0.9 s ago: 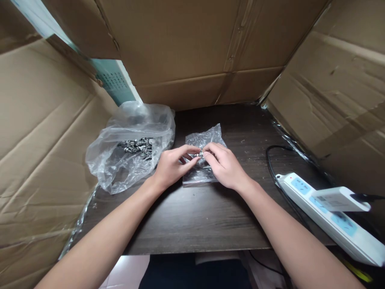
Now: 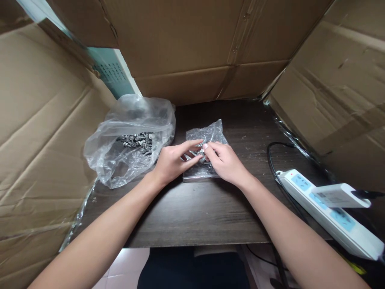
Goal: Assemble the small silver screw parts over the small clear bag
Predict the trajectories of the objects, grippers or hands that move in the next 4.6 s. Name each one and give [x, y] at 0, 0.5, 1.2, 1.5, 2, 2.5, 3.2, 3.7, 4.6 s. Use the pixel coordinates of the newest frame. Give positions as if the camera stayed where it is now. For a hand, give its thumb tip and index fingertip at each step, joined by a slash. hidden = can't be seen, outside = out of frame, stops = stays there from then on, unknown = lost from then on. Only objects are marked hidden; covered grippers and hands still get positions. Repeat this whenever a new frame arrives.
left hand: [201, 158]/[203, 143] [201, 156]/[203, 150] stops
right hand: [203, 146]/[210, 160] [205, 144]/[212, 158] [205, 145]/[210, 158] [204, 147]/[209, 159] [205, 144]/[211, 159] [207, 148]/[205, 153] [204, 145]/[206, 159] [204, 147]/[205, 155] [206, 149]/[207, 156]

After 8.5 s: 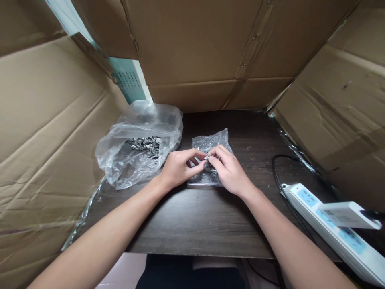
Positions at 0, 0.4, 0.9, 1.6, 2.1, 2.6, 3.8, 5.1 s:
left hand: [204, 162]/[206, 159] [204, 163]/[206, 159] [204, 162]/[206, 159] [204, 162]/[205, 158] [204, 162]/[206, 159] [203, 163]/[204, 158] [203, 163]/[204, 159] [150, 157]/[144, 158]
right hand: [210, 155]/[209, 161] [211, 156]/[210, 161] [210, 154]/[211, 164] [211, 152]/[211, 164] [211, 153]/[212, 166] [209, 157]/[209, 163] [209, 156]/[208, 165] [224, 153]/[218, 157]

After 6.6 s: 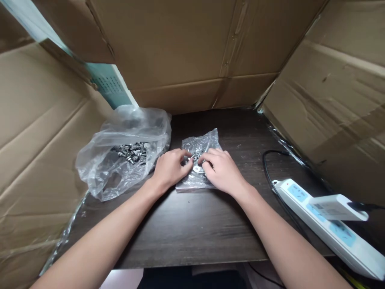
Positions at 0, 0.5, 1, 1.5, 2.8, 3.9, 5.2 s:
small silver screw: hidden hidden hidden [187, 156] [193, 161] [193, 158] [185, 149]
flat silver washer: [197, 169] [197, 169] hidden hidden [194, 160] [194, 157] [187, 148]
left hand: [191, 160]/[191, 157] [191, 162]/[187, 159] [189, 158]/[187, 157] [190, 157]/[186, 157] [193, 163]/[194, 161] [193, 160]/[195, 161] [187, 152]/[188, 150]
right hand: [205, 161]/[199, 166] [205, 160]/[200, 161] [199, 170]/[193, 168] [198, 172]/[197, 171] [200, 160]/[194, 161] [200, 157]/[195, 162] [197, 159]/[194, 158]

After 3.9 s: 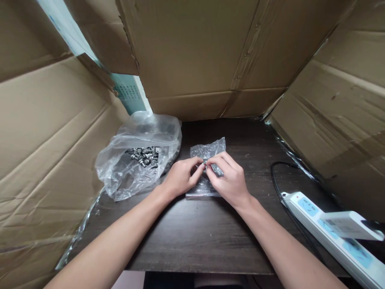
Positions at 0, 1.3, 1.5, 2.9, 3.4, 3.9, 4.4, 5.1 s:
small silver screw: [203, 164] [196, 155] [201, 160] [204, 162] stops
flat silver washer: [205, 163] [197, 154] hidden hidden hidden hidden hidden hidden
small silver nut: hidden hidden [213, 156] [207, 161] [210, 165] hidden hidden hidden
left hand: [203, 166]/[205, 167] [198, 157]/[199, 156] [201, 162]/[202, 160] [204, 165]/[206, 166] [205, 169]/[206, 167] [204, 166]/[205, 164] stops
right hand: [212, 163]/[206, 168] [206, 165]/[204, 164] [214, 158]/[212, 157] [209, 164]/[207, 159] [212, 158]/[216, 176] [219, 162]/[212, 163] [220, 164]/[211, 167] [218, 164]/[211, 162]

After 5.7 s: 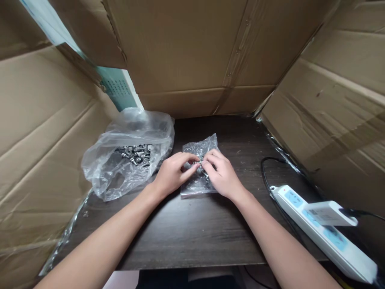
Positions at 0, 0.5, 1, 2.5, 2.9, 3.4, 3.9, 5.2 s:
right hand: [203, 160]/[204, 170] [206, 155]/[210, 171] [214, 148]/[217, 173] [211, 151]/[203, 161] [211, 154]/[203, 160] [205, 162]/[200, 162] [208, 156]/[203, 159] [209, 163]/[201, 161]

